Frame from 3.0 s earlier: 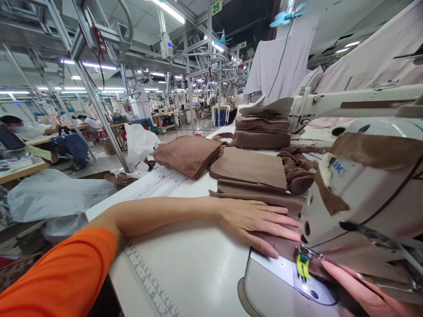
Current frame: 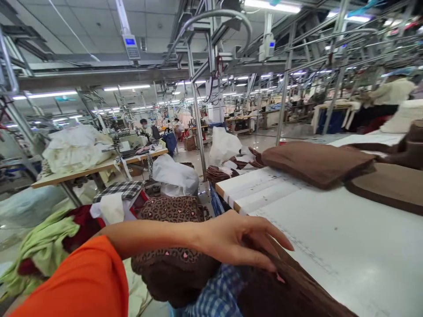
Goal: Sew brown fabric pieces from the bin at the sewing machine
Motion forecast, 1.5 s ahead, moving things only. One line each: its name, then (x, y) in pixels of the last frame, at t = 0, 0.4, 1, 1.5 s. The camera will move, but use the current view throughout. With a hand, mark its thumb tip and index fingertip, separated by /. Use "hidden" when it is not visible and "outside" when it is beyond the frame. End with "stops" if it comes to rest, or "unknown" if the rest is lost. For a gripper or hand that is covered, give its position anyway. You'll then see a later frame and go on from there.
brown leopard-print fabric piece: (284, 286) (201, 273) (186, 217) hidden
left hand: (273, 269)/(294, 249) (202, 302)/(209, 296) (188, 191)/(191, 192) (349, 173)/(347, 165)

